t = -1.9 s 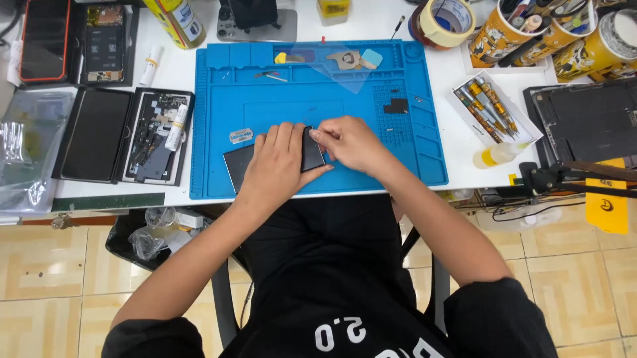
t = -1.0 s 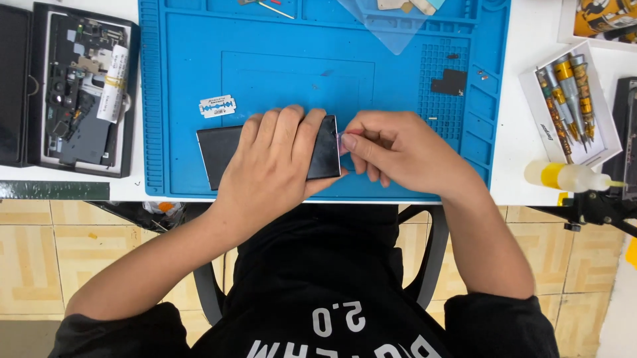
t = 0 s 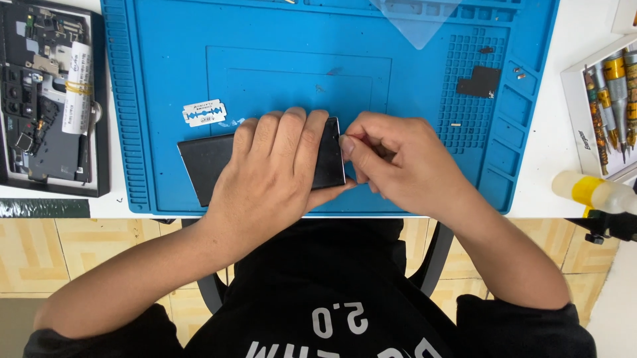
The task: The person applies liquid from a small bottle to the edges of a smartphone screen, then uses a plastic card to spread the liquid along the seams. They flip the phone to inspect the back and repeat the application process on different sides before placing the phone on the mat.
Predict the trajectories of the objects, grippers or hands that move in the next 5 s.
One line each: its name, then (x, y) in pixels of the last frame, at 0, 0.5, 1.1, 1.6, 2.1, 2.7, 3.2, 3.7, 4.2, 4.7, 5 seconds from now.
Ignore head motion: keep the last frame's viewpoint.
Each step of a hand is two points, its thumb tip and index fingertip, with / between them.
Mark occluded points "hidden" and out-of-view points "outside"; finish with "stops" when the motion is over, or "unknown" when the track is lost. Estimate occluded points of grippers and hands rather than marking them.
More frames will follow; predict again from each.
black smartphone with open back: (263, 161) (264, 181) (291, 318) outside outside outside (271, 242) (273, 206) (276, 208) (284, 215) (284, 211)
thin translucent purple plastic card: (344, 149) (343, 149) (320, 224) outside outside outside (373, 189) (373, 176) stops
small squeeze bottle with yellow label: (595, 192) (595, 192) (595, 192) (608, 198) (613, 199) (616, 212) (458, 248) (396, 210) (454, 219) (619, 203) (626, 206)
left hand: (361, 185)/(316, 114) (364, 190)/(311, 134) (356, 343)/(290, 249) outside outside outside (381, 235)/(342, 200) (361, 213)/(336, 157) (363, 219)/(340, 164) (374, 224)/(350, 177) (366, 217)/(349, 178)
right hand: (344, 145)/(346, 162) (349, 152)/(346, 172) outside (604, 222)/outside (608, 232)/outside (602, 233)/outside (449, 302)/(474, 270) (381, 248)/(403, 216) (437, 254)/(480, 227) (594, 198)/outside (583, 196)/outside

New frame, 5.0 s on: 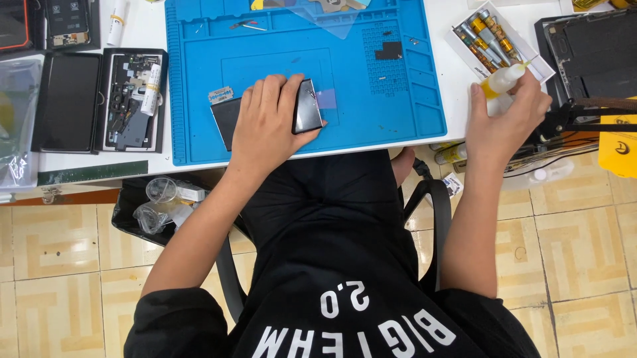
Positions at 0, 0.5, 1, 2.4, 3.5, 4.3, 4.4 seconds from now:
thin translucent purple plastic card: (326, 99) (326, 99) (320, 109) (316, 104) (312, 95) (314, 104) (316, 105)
right hand: (473, 86)/(516, 68) (331, 90)/(336, 88) (319, 99)/(320, 115) (312, 90)/(314, 107) (311, 86)/(312, 105) (307, 90)/(312, 105) (313, 92)/(314, 109)

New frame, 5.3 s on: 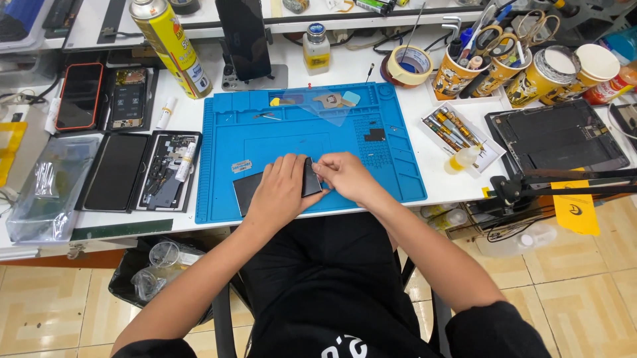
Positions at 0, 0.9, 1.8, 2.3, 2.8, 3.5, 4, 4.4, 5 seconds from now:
black smartphone with open back: (279, 186) (277, 185) (278, 186) (276, 186) (276, 185) (276, 186) (301, 186) (308, 186) (281, 184)
thin translucent purple plastic card: (320, 176) hidden hidden (316, 173) (317, 174) (318, 176) (331, 183) (331, 183) (323, 180)
left hand: (326, 193)/(305, 160) (325, 194)/(301, 158) (325, 196)/(301, 160) (326, 192)/(300, 161) (324, 193)/(300, 160) (330, 188)/(297, 156) (338, 190)/(320, 161) (342, 189)/(322, 162) (326, 193)/(303, 159)
right hand: (317, 167)/(315, 180) (315, 163)/(315, 177) (316, 164)/(317, 178) (313, 162)/(314, 175) (315, 158)/(315, 175) (315, 171)/(319, 183) (325, 176)/(332, 190) (324, 172)/(331, 189) (320, 172)/(326, 188)

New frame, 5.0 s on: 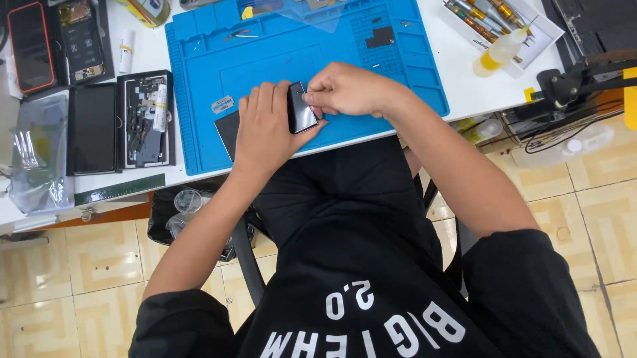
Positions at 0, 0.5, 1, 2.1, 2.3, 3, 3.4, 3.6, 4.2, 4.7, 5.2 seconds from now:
black smartphone with open back: (267, 120) (265, 121) (264, 123) (321, 125) (309, 121) (264, 119) (259, 117) (258, 120) (256, 122) stops
thin translucent purple plastic card: (315, 108) (313, 108) (312, 108) hidden hidden hidden hidden (309, 105) (306, 109) (301, 102) (299, 101)
left hand: (323, 124)/(288, 85) (322, 124)/(286, 86) (323, 125)/(286, 87) (342, 116)/(329, 96) (335, 123)/(318, 91) (325, 121)/(286, 84) (318, 122)/(280, 82) (319, 125)/(281, 87) (317, 127)/(281, 90) (322, 123)/(269, 83) (322, 124)/(270, 84)
right hand: (310, 99)/(320, 118) (305, 92)/(310, 112) (306, 93)/(312, 111) (306, 95)/(316, 109) (300, 89)/(300, 97) (299, 85)/(312, 105) (296, 77)/(310, 105) (302, 89)/(314, 110) (298, 99)/(306, 114) (291, 86)/(302, 108) (289, 86)/(303, 107)

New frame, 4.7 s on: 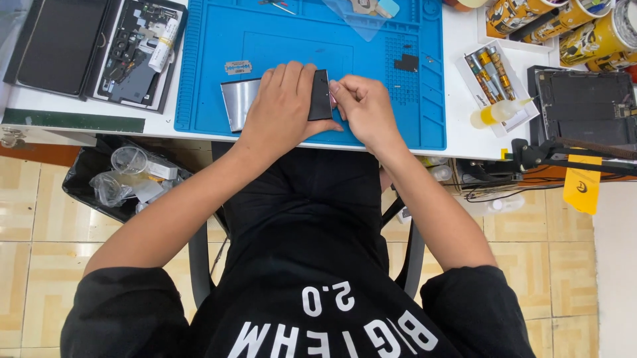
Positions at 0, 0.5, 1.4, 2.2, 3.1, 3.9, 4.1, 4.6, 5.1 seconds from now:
black smartphone with open back: (277, 100) (276, 101) (278, 100) (278, 103) (287, 93) stops
thin translucent purple plastic card: (333, 100) (331, 99) (331, 94) (330, 97) hidden (342, 102) (343, 103) (344, 106) (345, 108)
left hand: (345, 128)/(310, 70) (344, 128)/(310, 72) (339, 126)/(312, 73) (340, 127)/(313, 76) (317, 116)/(322, 66) (324, 114)/(323, 65) (325, 114)/(326, 67) (334, 120)/(322, 73) (323, 115)/(324, 67)
right hand: (331, 82)/(333, 106) (327, 80)/(332, 106) (333, 78)/(331, 100) (329, 78)/(329, 99) (347, 92)/(342, 100) (345, 92)/(344, 107) (345, 96)/(343, 108) (341, 99)/(346, 118) (344, 95)/(347, 115)

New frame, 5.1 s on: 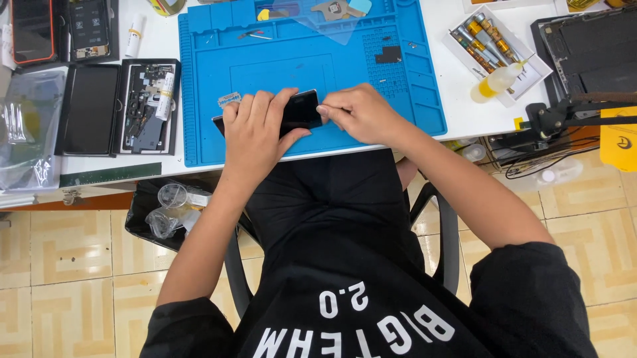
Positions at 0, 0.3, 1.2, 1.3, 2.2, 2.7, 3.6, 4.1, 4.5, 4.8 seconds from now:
thin translucent purple plastic card: (324, 116) (323, 115) (321, 112) (323, 115) (323, 115) (326, 110) (324, 104) (318, 103) stops
small squeeze bottle with yellow label: (496, 83) (496, 83) (496, 83) (496, 83) (496, 83) (496, 83) (496, 83) (408, 116) (338, 128) (336, 126)
right hand: (320, 105)/(328, 123) (321, 104)/(327, 122) (317, 102)/(321, 120) (319, 103)/(324, 121) (318, 103)/(323, 120) (320, 97)/(323, 114) (512, 88)/(556, 68) (387, 118)/(403, 84) (319, 132)/(332, 109) (317, 129)/(329, 107)

